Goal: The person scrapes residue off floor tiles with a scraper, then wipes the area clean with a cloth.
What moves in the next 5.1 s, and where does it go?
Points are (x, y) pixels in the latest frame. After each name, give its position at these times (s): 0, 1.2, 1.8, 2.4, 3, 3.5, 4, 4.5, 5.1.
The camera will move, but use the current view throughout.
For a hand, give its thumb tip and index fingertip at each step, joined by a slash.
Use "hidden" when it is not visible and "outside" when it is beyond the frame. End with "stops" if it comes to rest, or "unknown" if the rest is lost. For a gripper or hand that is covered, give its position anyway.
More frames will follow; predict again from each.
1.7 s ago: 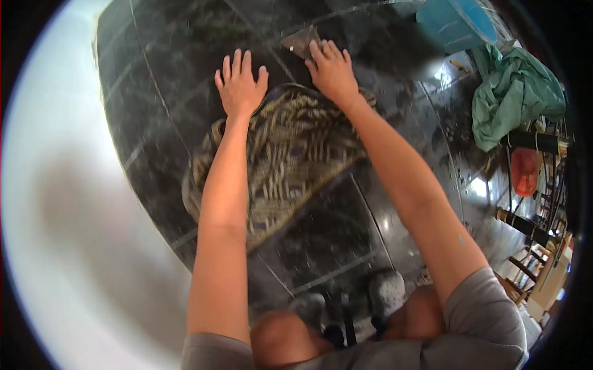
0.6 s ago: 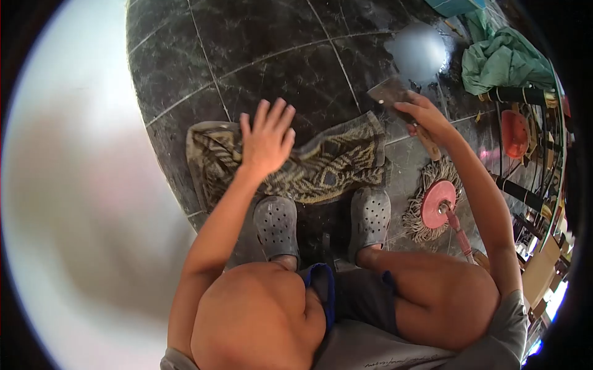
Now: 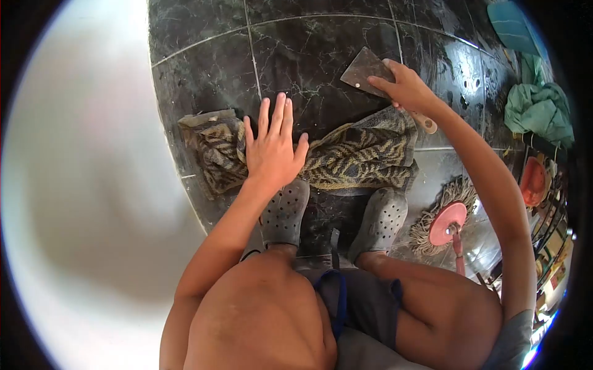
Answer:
metal scraper with wooden handle: (374, 78) (353, 111) (349, 112) (348, 113) (347, 113) (350, 113) (348, 114) (345, 114) (342, 112)
left hand: (303, 136)/(287, 100) (295, 156)/(295, 144) (294, 157)/(294, 144) unknown
right hand: (368, 79)/(378, 69) (340, 115)/(358, 111) (335, 118)/(355, 98) (335, 116)/(356, 110) (334, 116)/(351, 113) (337, 116)/(354, 112) (336, 118)/(355, 113) (336, 121)/(355, 109) (332, 119)/(352, 107)

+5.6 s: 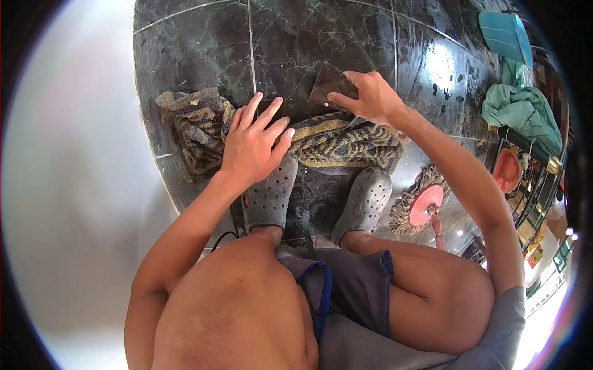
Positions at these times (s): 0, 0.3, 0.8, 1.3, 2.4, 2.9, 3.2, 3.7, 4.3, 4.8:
metal scraper with wooden handle: (340, 92) (340, 94) (341, 88) (336, 96) (323, 90) (321, 96) (319, 99) (325, 81) (323, 64) (314, 57)
right hand: (331, 98)/(350, 89) (332, 101)/(349, 90) (333, 94)/(352, 87) (329, 101)/(348, 94) (313, 97)/(337, 92) (312, 100)/(335, 93) (311, 102)/(334, 94) (317, 86)/(343, 85) (316, 69)/(340, 52) (304, 68)/(323, 35)

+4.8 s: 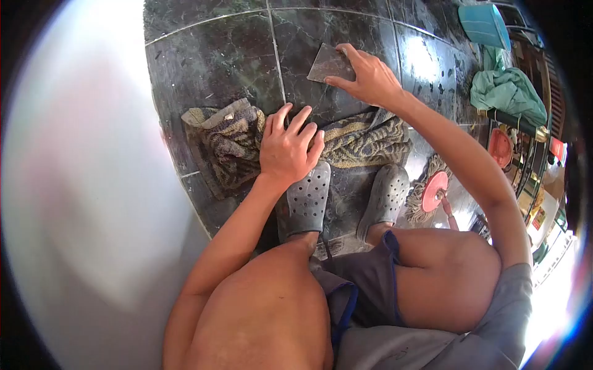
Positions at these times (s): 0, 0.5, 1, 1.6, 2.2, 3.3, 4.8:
metal scraper with wooden handle: (336, 68) (335, 67) (336, 67) (338, 69) (332, 66) (334, 69) (323, 78)
right hand: (329, 79)/(342, 48) (327, 79)/(341, 50) (328, 78)/(342, 47) (329, 79)/(344, 51) (324, 76)/(340, 47) (327, 79)/(343, 50) (316, 90)/(332, 62)

